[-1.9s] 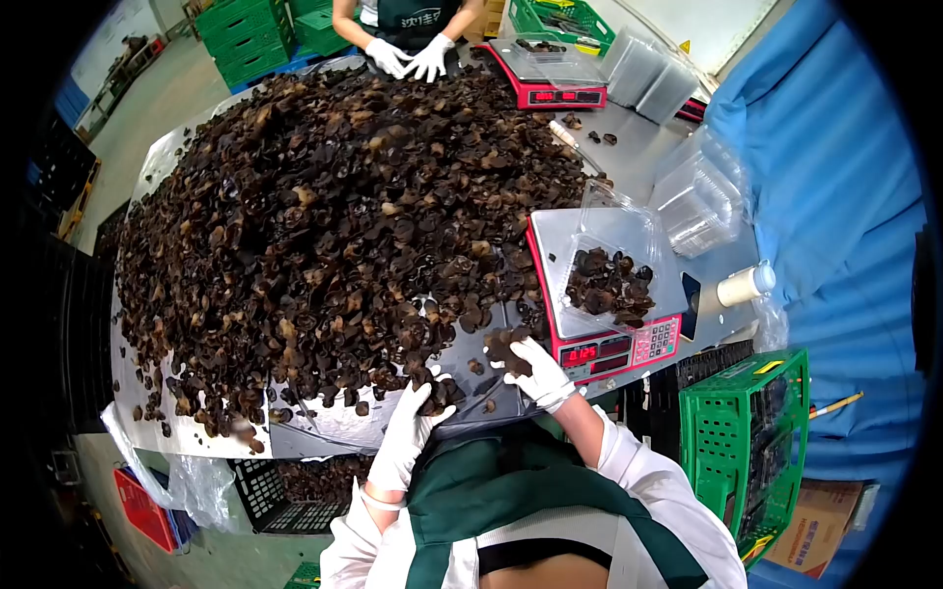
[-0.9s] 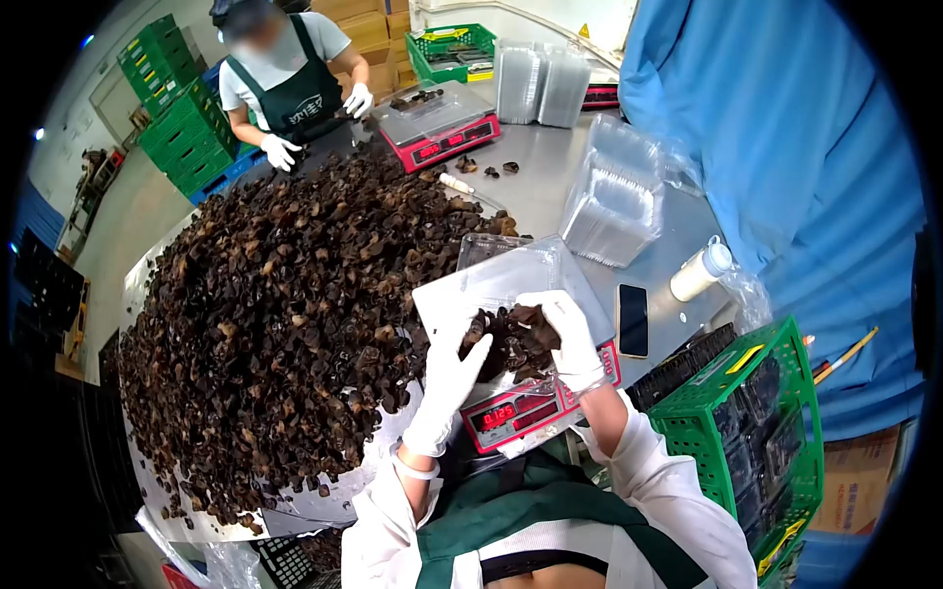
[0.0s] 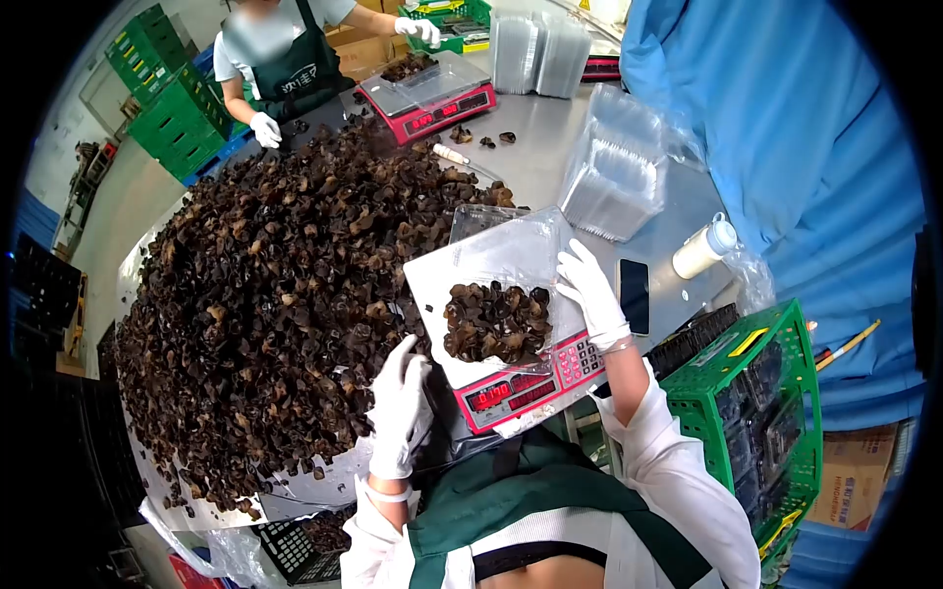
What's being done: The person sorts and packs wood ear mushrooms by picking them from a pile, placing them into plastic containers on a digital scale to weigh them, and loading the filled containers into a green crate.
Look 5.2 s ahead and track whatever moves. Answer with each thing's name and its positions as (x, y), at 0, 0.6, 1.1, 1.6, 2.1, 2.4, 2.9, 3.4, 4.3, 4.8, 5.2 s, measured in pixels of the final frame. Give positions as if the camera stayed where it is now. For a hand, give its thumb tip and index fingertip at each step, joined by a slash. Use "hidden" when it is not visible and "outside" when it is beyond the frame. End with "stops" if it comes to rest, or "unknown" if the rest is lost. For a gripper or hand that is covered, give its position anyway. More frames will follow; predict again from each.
clear plastic clamshell container: (500, 309) (495, 335) (492, 404) (822, 388) (792, 456) (786, 380) hidden hidden hidden hidden hidden
clear plastic clamshell container: hidden hidden hidden hidden hidden hidden (605, 195) (579, 192) (520, 300) stops
left hand: (416, 362)/(411, 338) (446, 384)/(442, 380) (412, 382)/(411, 370) (524, 342)/(526, 314) (549, 350)/(537, 334) (563, 368)/(568, 352) (441, 442)/(433, 429) (345, 481)/(342, 475) (278, 503)/(274, 501) (291, 497)/(290, 494) (376, 460)/(352, 441)
right hand: (571, 269)/(569, 246) (554, 355)/(550, 364) (549, 361)/(547, 330) (809, 408)/(844, 389) (818, 446)/(830, 450) (806, 328)/(811, 319) (624, 191)/(629, 187) (592, 251)/(594, 244) (350, 438)/(320, 426) (403, 435)/(385, 431) (409, 425)/(385, 413)

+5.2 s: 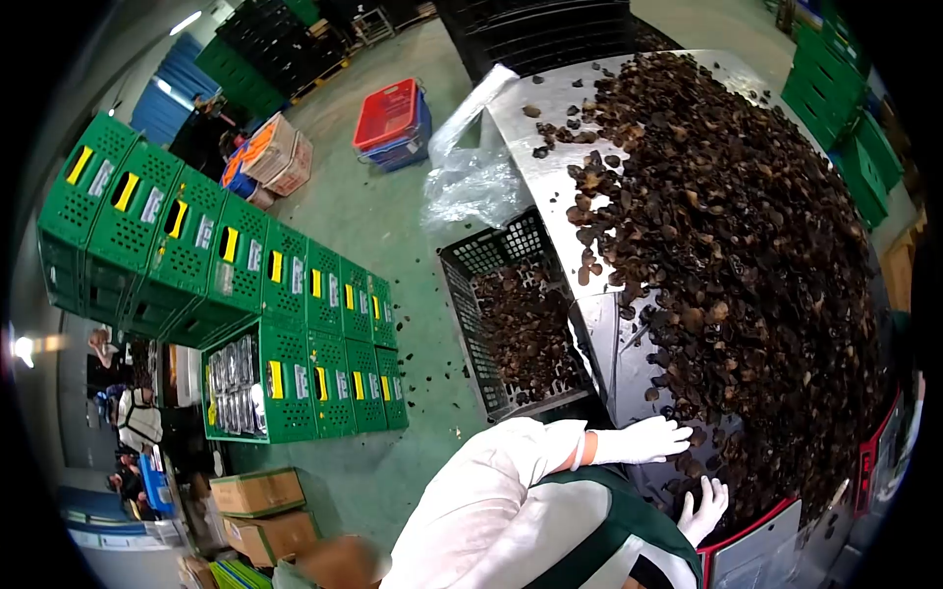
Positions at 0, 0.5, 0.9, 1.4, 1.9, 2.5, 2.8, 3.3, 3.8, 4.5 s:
handful of wood ear mushrooms: hidden (714, 479) (714, 479) (714, 479) (697, 478) (735, 494) (740, 498) (729, 499) (725, 504) (727, 507)
left hand: (660, 461)/(686, 444) (651, 458)/(672, 446) (665, 448)/(677, 439) (650, 451)/(672, 428) (654, 474)/(683, 460) (722, 413)/(726, 430) (753, 467)/(755, 473) (712, 506)/(736, 500) (724, 497)/(745, 495) (725, 441)/(727, 439)
right hand: (690, 499)/(706, 480) (693, 509)/(708, 498) (693, 505)/(710, 496) (691, 486)/(713, 475) (661, 486)/(687, 468) (742, 499)/(738, 469) (740, 492)/(739, 466) (738, 501)/(743, 471) (732, 497)/(741, 474) (747, 523)/(758, 498)

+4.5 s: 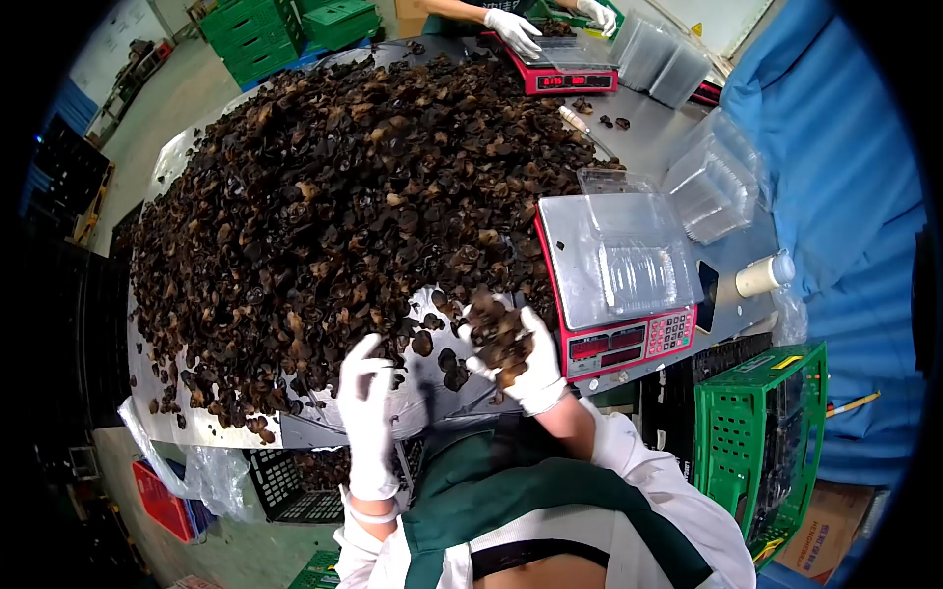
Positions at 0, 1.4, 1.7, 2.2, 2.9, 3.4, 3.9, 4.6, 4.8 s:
handful of wood ear mushrooms: (498, 337) (644, 277) stops
left hand: (386, 371)/(386, 367) (423, 365)/(420, 347) (450, 326)/(443, 301) (428, 408)/(421, 383) (424, 412)/(400, 376) (434, 421)/(405, 384) (435, 418)/(401, 382) (458, 420)/(431, 370) (450, 402)/(440, 366)
right hand: (530, 306)/(496, 296) (486, 389)/(472, 372) (490, 272)/(483, 231) (476, 388)/(463, 377) (492, 320)/(487, 289) (470, 399)/(461, 380) (468, 312)/(464, 305) (461, 414)/(450, 361) (458, 405)/(445, 366)

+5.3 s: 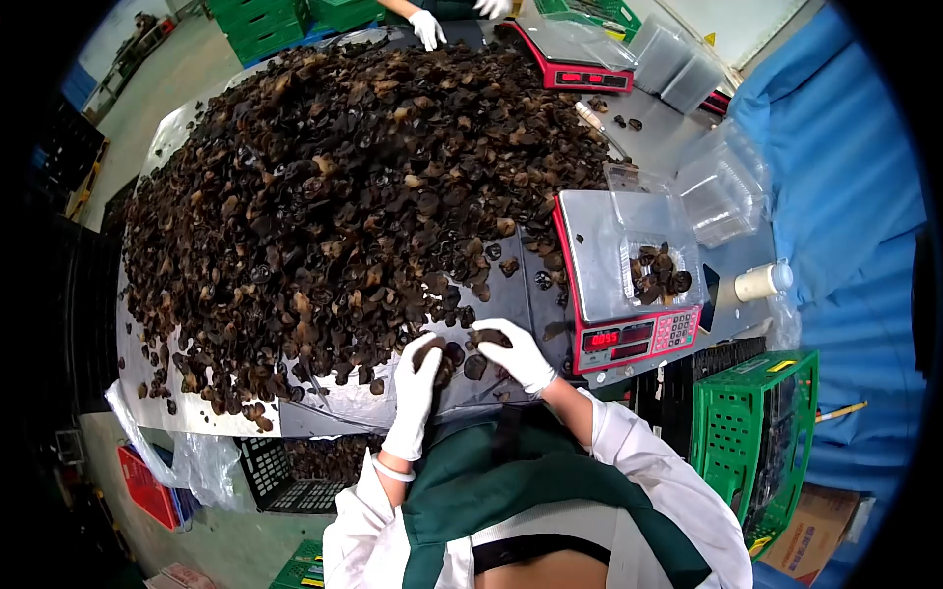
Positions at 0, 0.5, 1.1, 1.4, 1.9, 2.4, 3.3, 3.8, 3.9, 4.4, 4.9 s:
handful of wood ear mushrooms: (438, 362) (495, 298) (654, 227) (699, 266) (699, 266) hidden hidden hidden hidden hidden hidden
handful of wood ear mushrooms: (489, 343) (575, 294) (709, 242) (703, 262) (693, 264) hidden hidden hidden hidden hidden hidden
left hand: (437, 352)/(434, 339) (456, 274)/(490, 260) (629, 221)/(614, 206) (666, 244)/(661, 228) (568, 282)/(569, 271) (563, 325)/(568, 310) (594, 343)/(600, 331) (501, 377)/(514, 371) (433, 414)/(426, 409) (469, 369)/(466, 343) (476, 376)/(473, 356)
right hand: (482, 347)/(475, 326) (592, 271)/(562, 257) (718, 233)/(703, 223) (716, 236)/(705, 231) (717, 255)/(713, 252) (702, 285)/(706, 272) (719, 290)/(718, 285) (637, 341)/(634, 323) (617, 335)/(614, 320) (454, 325)/(445, 306) (472, 280)/(469, 254)

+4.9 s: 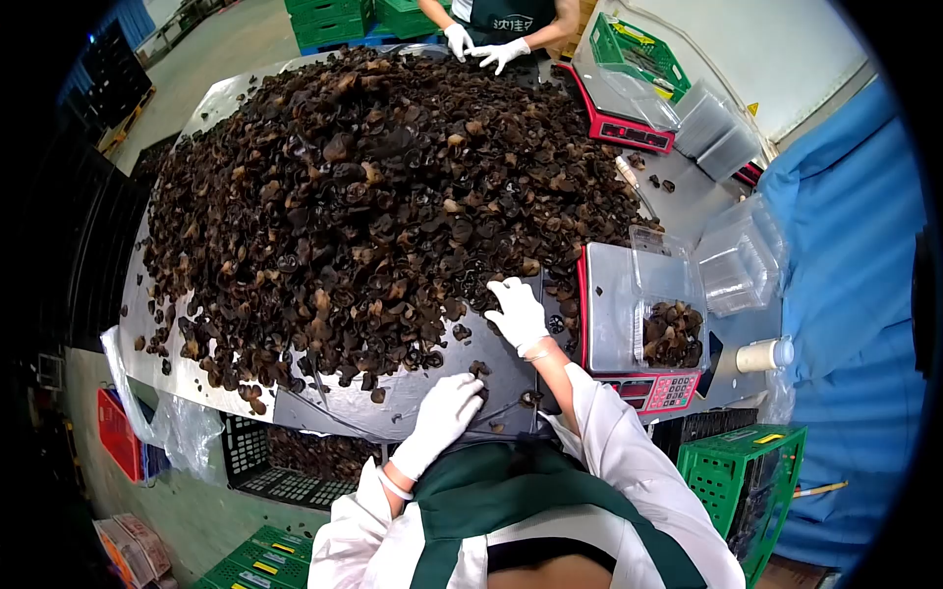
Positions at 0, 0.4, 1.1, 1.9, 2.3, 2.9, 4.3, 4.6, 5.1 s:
clear plastic clamshell container: (669, 320) (669, 320) (669, 320) (669, 320) (669, 320) (669, 320) (669, 320) (655, 317) (655, 336)
small clump of wood ear mushrooms: (495, 299) (512, 329) (463, 382) (621, 347) (583, 334) hidden hidden hidden hidden
left hand: (477, 404)/(479, 384) (471, 398)/(471, 382) (443, 377)/(462, 363) (626, 351)/(626, 332) (586, 334)/(583, 320) (535, 316)/(531, 299) (523, 349)/(517, 324) (611, 356)/(607, 335) (635, 367)/(629, 364)
right hand: (490, 312)/(492, 286) (527, 317)/(506, 308) (521, 409)/(526, 399) (734, 341)/(734, 332) (738, 349)/(732, 344) (732, 327)/(731, 322) (709, 305)/(710, 285) (709, 282)/(704, 271) (700, 367)/(692, 371)

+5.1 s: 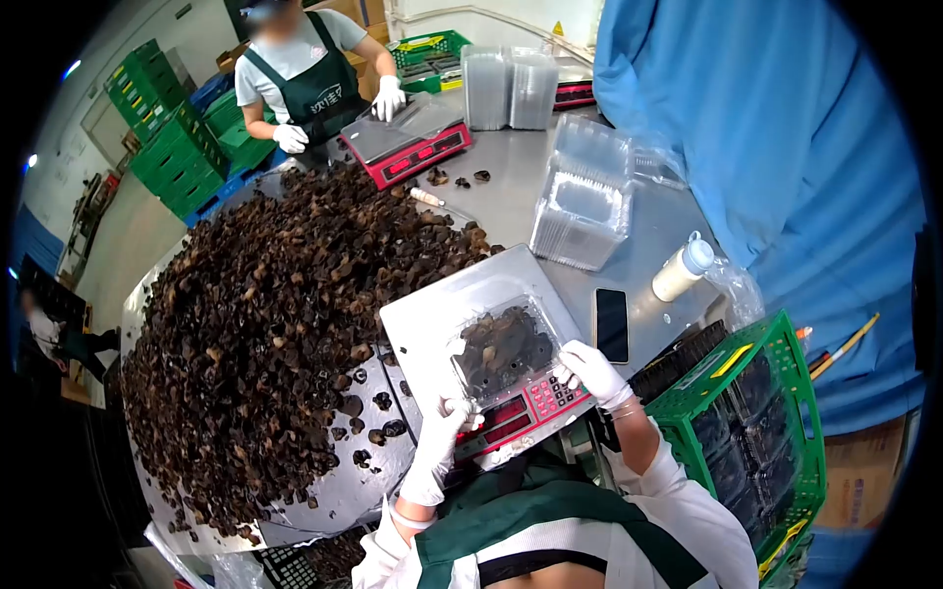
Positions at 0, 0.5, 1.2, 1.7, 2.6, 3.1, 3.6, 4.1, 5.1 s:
clear plastic clamshell container: (501, 349) (506, 417) (812, 463) (795, 422) hidden hidden hidden hidden hidden
clear plastic clamshell container: hidden hidden hidden hidden (577, 226) (501, 340) (482, 355) stops
left hand: (465, 404)/(462, 401) (429, 397)/(436, 390) (523, 386)/(516, 369) (568, 401)/(572, 393) (412, 501)/(404, 489) (332, 506)/(310, 489) (251, 463)/(221, 454) (273, 465)/(251, 452) (335, 501)/(323, 490)
right hand: (561, 356)/(557, 363) (563, 386)/(557, 346) (832, 462)/(846, 460) (807, 390)/(815, 380) (593, 200)/(609, 201) (529, 405)/(527, 383) (276, 469)/(235, 423) (291, 454)/(262, 441) (394, 464)/(380, 440)

